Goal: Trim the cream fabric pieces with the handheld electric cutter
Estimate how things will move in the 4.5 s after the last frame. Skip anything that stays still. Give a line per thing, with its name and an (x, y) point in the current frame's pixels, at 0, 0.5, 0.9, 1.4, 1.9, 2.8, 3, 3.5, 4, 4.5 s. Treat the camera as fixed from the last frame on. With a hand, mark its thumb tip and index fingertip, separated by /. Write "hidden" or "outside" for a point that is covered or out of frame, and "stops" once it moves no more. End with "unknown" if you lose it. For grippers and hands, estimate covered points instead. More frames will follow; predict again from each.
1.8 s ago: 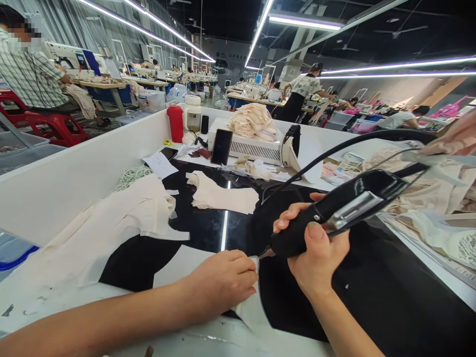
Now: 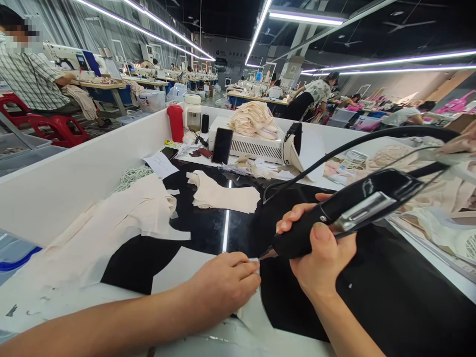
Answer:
black handheld electric cutter: (344, 212) (341, 212) (338, 212) (332, 210) (396, 238) (405, 253) (400, 251) (418, 266) (444, 276) (424, 256)
cream fabric piece: (205, 275) (204, 275) (204, 275) (205, 275) (199, 258) (204, 259) (204, 260) (203, 260) (206, 264) (208, 264)
left hand: (248, 279)/(252, 288) (246, 276)/(251, 285) (247, 276)/(252, 283) (249, 277)/(251, 285) (247, 261)/(252, 259) (266, 314)/(267, 295) (266, 314)/(267, 296) (265, 313)/(267, 295) (261, 306)/(259, 299) (262, 308)/(258, 301)
right hand: (311, 220)/(315, 206) (308, 217)/(315, 205) (305, 217)/(313, 200) (299, 215)/(311, 199) (332, 232)/(357, 222) (339, 251)/(362, 236) (334, 248)/(356, 236) (346, 262)/(365, 244) (363, 265)/(382, 249) (355, 248)/(377, 233)

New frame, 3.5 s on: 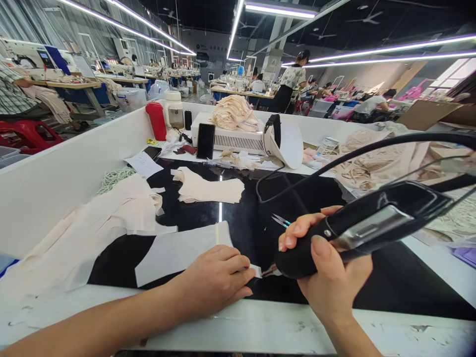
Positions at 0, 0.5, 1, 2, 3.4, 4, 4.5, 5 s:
black handheld electric cutter: (358, 226) (376, 231) (362, 217) (352, 218) (361, 230) (342, 208) (317, 199) (306, 198)
cream fabric piece: (193, 253) (196, 256) (198, 256) (198, 256) (198, 254) (212, 276) (221, 264) (219, 266)
left hand: (253, 292)/(254, 276) (249, 285)/(247, 280) (250, 287)/(246, 283) (251, 287)/(244, 284) (248, 279)/(249, 275) (226, 261)/(232, 266) (239, 257)/(250, 239) (237, 264)/(245, 240)
right hand: (308, 232)/(324, 216) (321, 233)/(337, 218) (313, 219)/(333, 205) (304, 217)/(325, 207) (312, 229)/(332, 215) (307, 204)/(323, 200) (285, 200)/(301, 198) (274, 200)/(288, 200)

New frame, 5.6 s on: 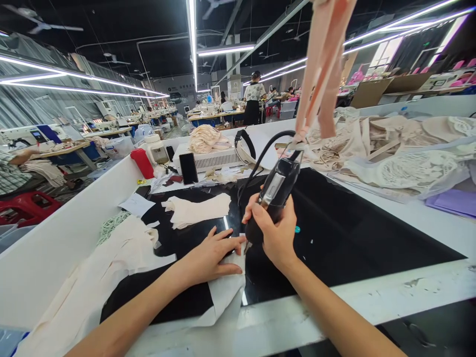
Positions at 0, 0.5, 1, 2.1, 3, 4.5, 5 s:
black handheld electric cutter: (272, 195) (272, 195) (271, 194) (267, 194) (272, 201) (275, 204) (291, 209)
cream fabric piece: (225, 285) (224, 285) (222, 286) (223, 285) (223, 286) (212, 288) (220, 290)
left hand: (239, 274)/(239, 261) (238, 275)/(235, 262) (236, 274)/(236, 260) (237, 275)/(243, 257) (236, 275)/(242, 255) (212, 257)/(227, 255) (221, 259)/(230, 260)
right hand: (248, 204)/(262, 200) (248, 202)/(263, 197) (247, 204)/(262, 198) (246, 201)/(259, 198) (245, 214)/(258, 206) (250, 213)/(262, 201) (261, 222)/(273, 206)

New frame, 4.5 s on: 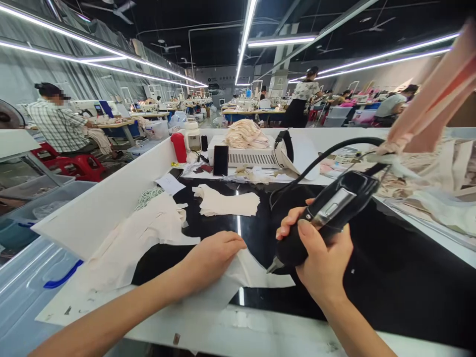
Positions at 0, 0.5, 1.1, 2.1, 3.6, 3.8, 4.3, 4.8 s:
black handheld electric cutter: (327, 216) (351, 227) (334, 211) (293, 195) (313, 206) (311, 206) (321, 210) (353, 215)
cream fabric piece: (227, 278) (233, 282) (236, 286) (235, 288) (233, 283) (232, 283) (233, 284) (232, 279)
left hand: (231, 249)/(246, 251) (239, 253)/(248, 258) (236, 258)/(250, 259) (239, 260)/(250, 260) (247, 274)/(255, 275) (248, 275)/(255, 275) (244, 277)/(255, 277) (251, 274)/(259, 275)
right hand: (294, 218)/(307, 208) (307, 231)/(322, 218) (297, 214)/(314, 202) (266, 199)/(282, 192) (279, 210)/(294, 202) (278, 211)/(293, 202) (283, 215)/(300, 205) (309, 217)/(329, 207)

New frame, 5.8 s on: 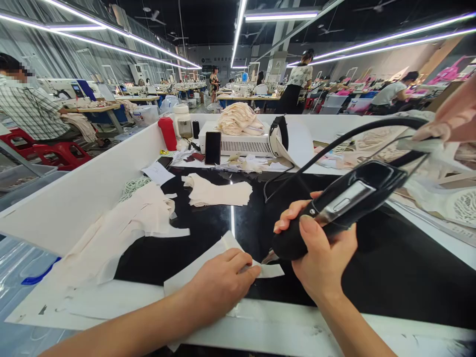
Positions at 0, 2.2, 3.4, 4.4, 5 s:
black handheld electric cutter: (338, 208) (344, 181) stops
cream fabric piece: (216, 268) (216, 272) (218, 196) (213, 195) (213, 195)
cream fabric piece: (128, 222) (128, 222) (128, 222) (135, 229) (113, 245)
left hand: (249, 276)/(260, 274) (239, 225)/(243, 226) (205, 189)/(210, 186) (150, 203)/(146, 200) (167, 208)/(169, 213)
right hand: (296, 212)/(314, 200) (258, 252)/(256, 243) (247, 188)/(246, 183) (224, 227)/(221, 223) (198, 238)/(200, 228)

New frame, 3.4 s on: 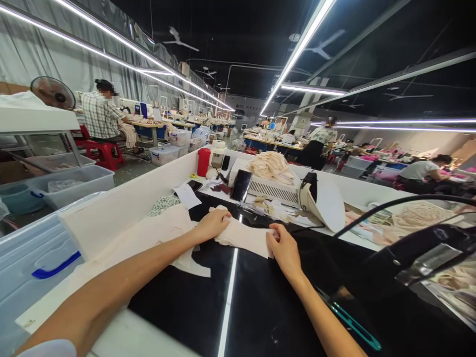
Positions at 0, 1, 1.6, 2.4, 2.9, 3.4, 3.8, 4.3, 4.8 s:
cream fabric piece: (152, 243) (156, 247) (158, 270) (212, 356) (222, 337) outside (221, 338) (206, 304) (213, 303)
left hand: (226, 222)/(231, 219) (171, 221)/(168, 216) (198, 237)/(195, 241) (247, 303)/(216, 297) (239, 286)/(218, 290) (251, 331)/(224, 332) (204, 298)/(189, 301) (233, 329)/(248, 324) (235, 346)/(253, 325)
right hand: (270, 234)/(268, 228) (243, 275)/(239, 268) (217, 281)/(217, 266) (237, 294)/(224, 292) (227, 349)/(226, 334) (273, 334)/(245, 305) (255, 292)/(254, 295) (248, 273)/(249, 278) (251, 289)/(248, 287)

